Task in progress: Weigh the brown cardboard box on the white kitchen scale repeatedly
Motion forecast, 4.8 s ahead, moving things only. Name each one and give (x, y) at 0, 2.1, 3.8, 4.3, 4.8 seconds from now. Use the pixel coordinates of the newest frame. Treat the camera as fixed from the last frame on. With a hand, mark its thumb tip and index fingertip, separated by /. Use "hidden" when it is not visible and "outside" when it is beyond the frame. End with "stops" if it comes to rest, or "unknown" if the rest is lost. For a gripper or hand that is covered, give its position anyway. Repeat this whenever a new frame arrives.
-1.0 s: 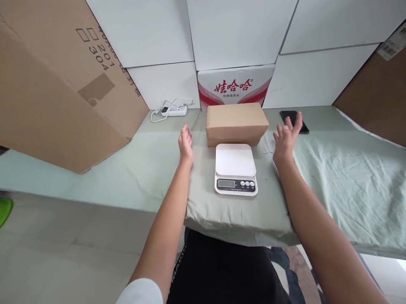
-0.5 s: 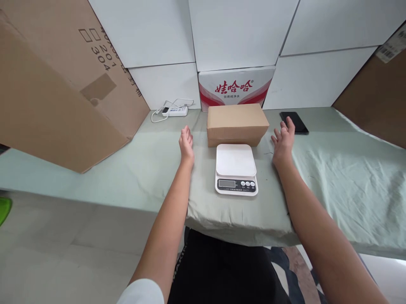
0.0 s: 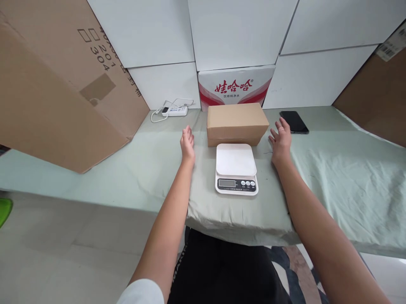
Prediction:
small brown cardboard box: (237, 123) (238, 119) (243, 142) (240, 119) (237, 124)
left hand: (180, 130)/(187, 125) (204, 130)/(210, 126) (197, 164)/(205, 149) (202, 124)/(210, 123) (201, 127)/(208, 128)
right hand: (278, 127)/(278, 117) (262, 131)/(269, 110) (284, 159)/(284, 137) (267, 129)/(272, 109) (264, 131)/(271, 114)

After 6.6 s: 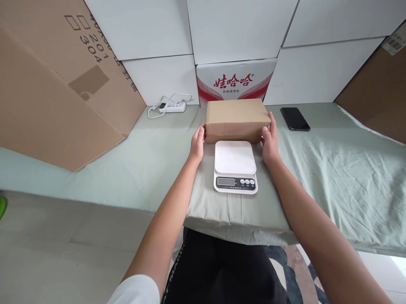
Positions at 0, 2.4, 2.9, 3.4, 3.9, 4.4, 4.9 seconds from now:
small brown cardboard box: (237, 120) (246, 134) (246, 134) (246, 123) (242, 114) (240, 117) (240, 118)
right hand: (262, 128)/(267, 113) (300, 146)/(303, 124) (302, 145)/(303, 123) (294, 136)/(286, 111) (263, 120)/(270, 106) (265, 120)/(270, 108) (265, 122)/(266, 110)

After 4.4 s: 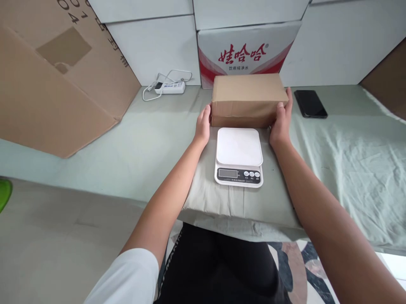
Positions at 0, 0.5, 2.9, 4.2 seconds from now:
small brown cardboard box: (248, 101) (248, 101) (270, 95) (241, 102)
left hand: (206, 101)/(217, 103) (208, 102)/(216, 103) (191, 123)/(209, 112) (158, 101)/(174, 99)

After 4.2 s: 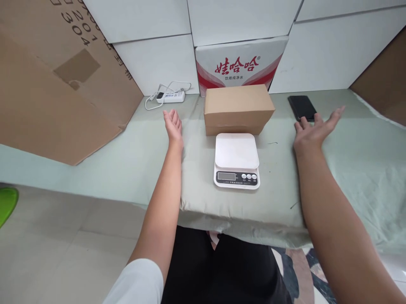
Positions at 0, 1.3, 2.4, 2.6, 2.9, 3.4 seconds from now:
small brown cardboard box: (237, 109) (249, 127) (255, 110) (254, 83) (242, 106) (239, 109)
left hand: (160, 110)/(175, 108) (190, 149)/(208, 132) (183, 134)/(205, 120) (188, 108)/(206, 100) (200, 113)/(212, 112) (168, 107)/(185, 105)

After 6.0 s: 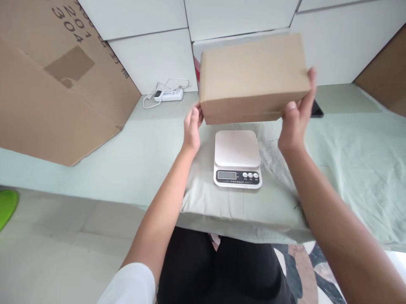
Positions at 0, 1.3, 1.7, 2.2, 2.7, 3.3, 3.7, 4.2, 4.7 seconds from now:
small brown cardboard box: (254, 80) (242, 105) (242, 105) (240, 105) (250, 118) (251, 122) (246, 83) (241, 103) (242, 104)
left hand: (193, 102)/(208, 98) (184, 106)/(196, 105) (174, 105)/(189, 104) (197, 109)/(210, 109) (195, 141)/(206, 123) (191, 148)/(206, 134) (192, 104)/(206, 102) (200, 109)/(211, 111) (185, 106)/(194, 106)

